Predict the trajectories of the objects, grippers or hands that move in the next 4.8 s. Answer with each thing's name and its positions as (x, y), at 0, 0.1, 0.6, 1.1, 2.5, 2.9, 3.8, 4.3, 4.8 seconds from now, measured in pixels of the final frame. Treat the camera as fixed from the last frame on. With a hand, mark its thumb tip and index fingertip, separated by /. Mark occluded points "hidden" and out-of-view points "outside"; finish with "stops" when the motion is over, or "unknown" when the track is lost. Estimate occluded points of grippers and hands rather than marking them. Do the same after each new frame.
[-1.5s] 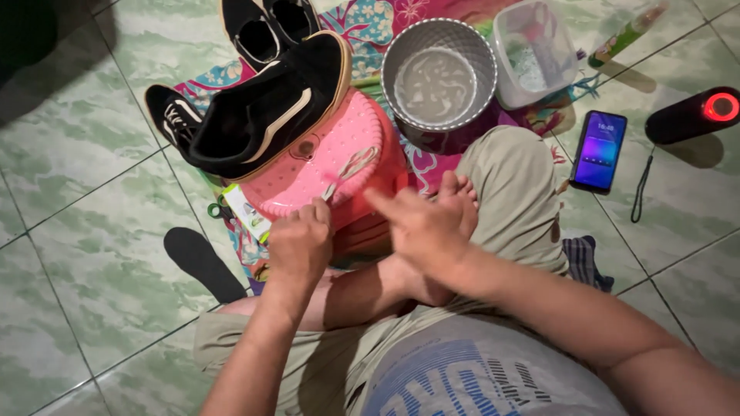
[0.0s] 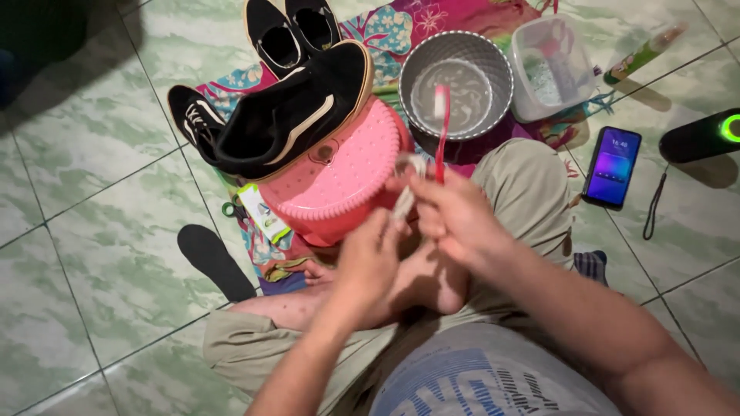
red toothbrush: (441, 148) (430, 115) (472, 100) (488, 108) (379, 179) (422, 136) (399, 165) (366, 201) (454, 128)
white shoelace: (404, 202) (392, 179) (363, 158) (366, 160) (358, 164) (364, 166) (348, 176) (359, 166) (359, 168)
left hand: (401, 226)/(405, 237) (377, 204)/(388, 217) (337, 187)/(331, 200) (343, 192)/(339, 206) (332, 218)/(329, 220) (337, 213)/(335, 226) (322, 200)/(329, 215) (323, 203)/(329, 216) (331, 204)/(337, 216)
right hand: (405, 161)/(414, 163) (403, 141)/(408, 145) (487, 110)/(488, 112) (504, 121)/(491, 112) (426, 206)/(390, 183) (449, 165)/(428, 144) (427, 200)/(397, 163) (401, 218)/(387, 197) (467, 158)/(456, 135)

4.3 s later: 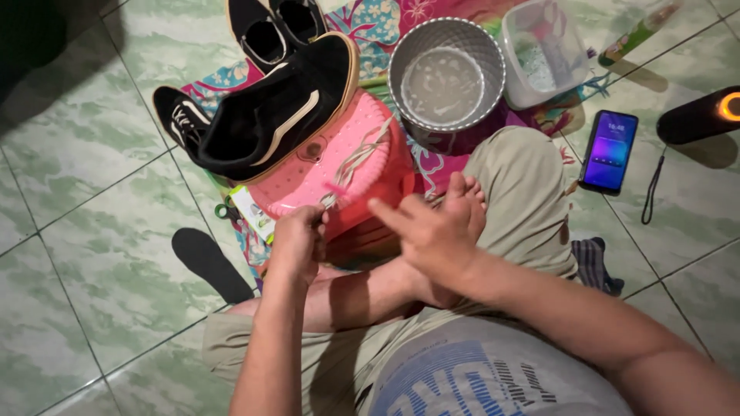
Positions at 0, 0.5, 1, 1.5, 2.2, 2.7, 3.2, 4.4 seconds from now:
red toothbrush: (361, 201) (449, 122) (397, 137) (407, 140) (392, 155) (382, 200) (471, 106) (385, 149)
white shoelace: (353, 165) (353, 167) (356, 173) (356, 166) (357, 170) (363, 164) (390, 146) (343, 178)
left hand: (317, 205)/(325, 218) (325, 206)/(332, 218) (331, 210)/(337, 221) (334, 202)/(341, 211) (328, 197)/(334, 205) (337, 162)/(346, 178) (399, 148)/(395, 170) (307, 201)/(322, 221)
right hand: (397, 217)/(381, 196) (462, 153)/(450, 129) (430, 170)/(401, 146) (440, 177)/(414, 145) (433, 189)/(397, 158) (416, 222)/(385, 200) (483, 144)/(475, 113) (432, 173)/(394, 155)

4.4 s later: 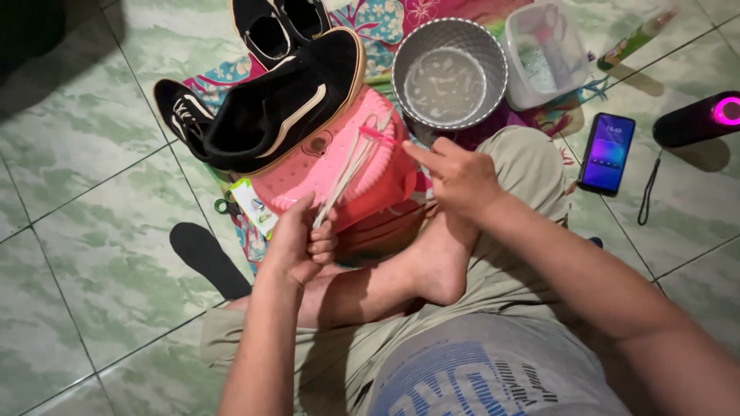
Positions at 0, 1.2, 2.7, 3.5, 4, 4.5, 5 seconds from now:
red toothbrush: (393, 142) (383, 185) (433, 127) (478, 88) (469, 104) (457, 115) (373, 167)
white shoelace: (349, 171) (353, 168) (371, 161) (398, 145) (371, 129) (359, 151) (352, 159)
left hand: (312, 193)/(327, 214) (328, 198)/(340, 211) (332, 188)/(340, 203) (377, 122)/(378, 144) (345, 168)/(336, 177) (311, 200)/(315, 203) (312, 206)/(313, 205)
right hand: (439, 169)/(402, 149) (428, 209)/(374, 178) (454, 162)/(442, 136) (491, 95)/(489, 96) (489, 117)/(484, 120) (480, 150)/(467, 122) (413, 194)/(385, 171)

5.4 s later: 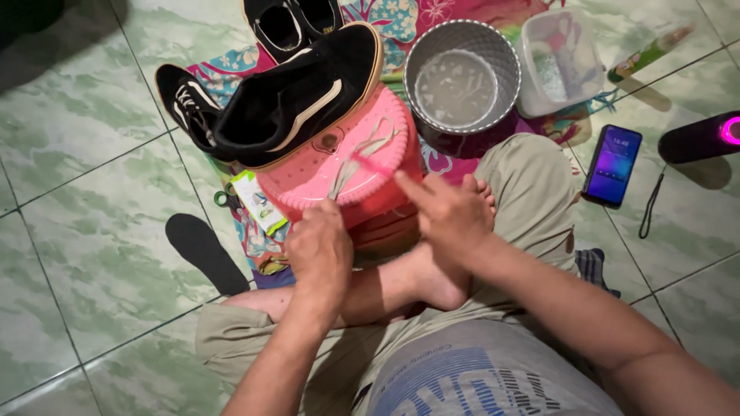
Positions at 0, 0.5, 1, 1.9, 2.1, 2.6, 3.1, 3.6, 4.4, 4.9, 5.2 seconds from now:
red toothbrush: (384, 171) (424, 143) (413, 138) (356, 270) (369, 229) (446, 168) (450, 74) (472, 104) (478, 110) (421, 168) (374, 188)
white shoelace: (356, 161) (358, 164) (355, 166) (395, 220) (361, 257) (394, 210) (372, 157) (373, 159) (348, 157) (355, 164) (353, 164)
left hand: (319, 215)/(320, 217) (313, 218)/(317, 221) (309, 222)/(312, 223) (355, 269)/(360, 265) (301, 200)/(330, 187) (383, 241)/(393, 246) (350, 184)/(343, 199) (353, 188)/(347, 201) (335, 194)/(330, 206) (342, 201)/(338, 211) (339, 204)/(338, 212)
right hand: (423, 200)/(388, 174) (449, 177)/(438, 153) (446, 171)/(416, 148) (401, 274)/(366, 229) (379, 270)/(363, 254) (406, 207)/(397, 196) (419, 104)/(434, 97) (488, 113)/(488, 111) (496, 124)/(487, 124) (451, 195)/(424, 166) (416, 208)/(381, 191)

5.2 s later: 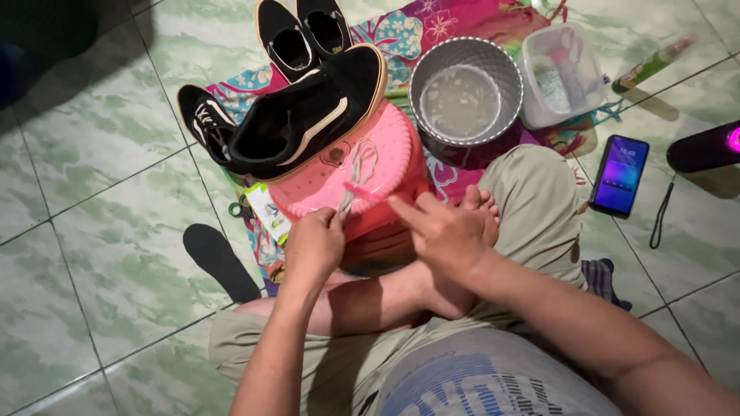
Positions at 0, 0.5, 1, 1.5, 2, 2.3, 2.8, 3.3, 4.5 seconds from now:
red toothbrush: (377, 199) (372, 211) (412, 158) (411, 160) (381, 206) (427, 153) (379, 200) (413, 179) (407, 192)
white shoelace: (357, 176) (373, 179) (363, 178) (361, 180) (370, 174) (370, 178) (370, 174) (366, 175) (362, 180)
right hand: (418, 218)/(383, 202) (396, 232)/(405, 204) (441, 181)/(420, 167) (452, 195)/(423, 169) (423, 219)/(397, 205) (459, 179)/(435, 162) (422, 221)/(381, 196) (442, 198)/(412, 179) (433, 214)/(402, 191)

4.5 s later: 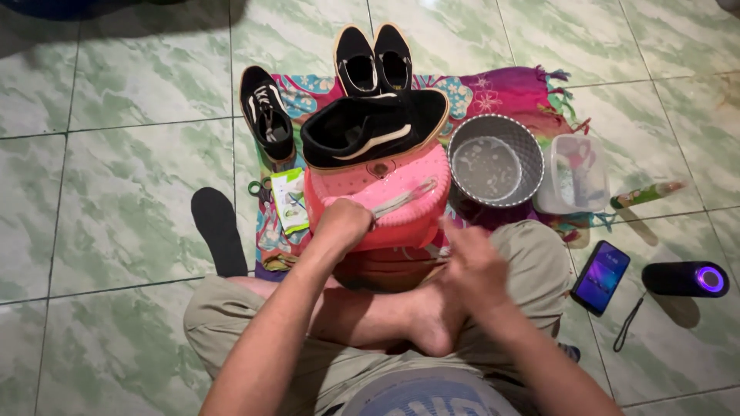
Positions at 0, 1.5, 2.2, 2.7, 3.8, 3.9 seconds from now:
red toothbrush: (443, 222) (456, 222) (507, 173) (579, 176) (589, 178) (591, 174)
white shoelace: (400, 200) (423, 244) (423, 193) (396, 198) (381, 204) (383, 203)
left hand: (364, 216)/(364, 225) (411, 285)/(414, 251) (384, 214)/(375, 224) (361, 223)/(346, 232) (459, 258)/(467, 273) (459, 257)/(466, 274)
right hand: (457, 249)/(441, 218) (427, 259)/(417, 249) (502, 201)/(503, 190) (588, 179)/(583, 169) (586, 169)/(589, 178) (591, 162)/(595, 170)

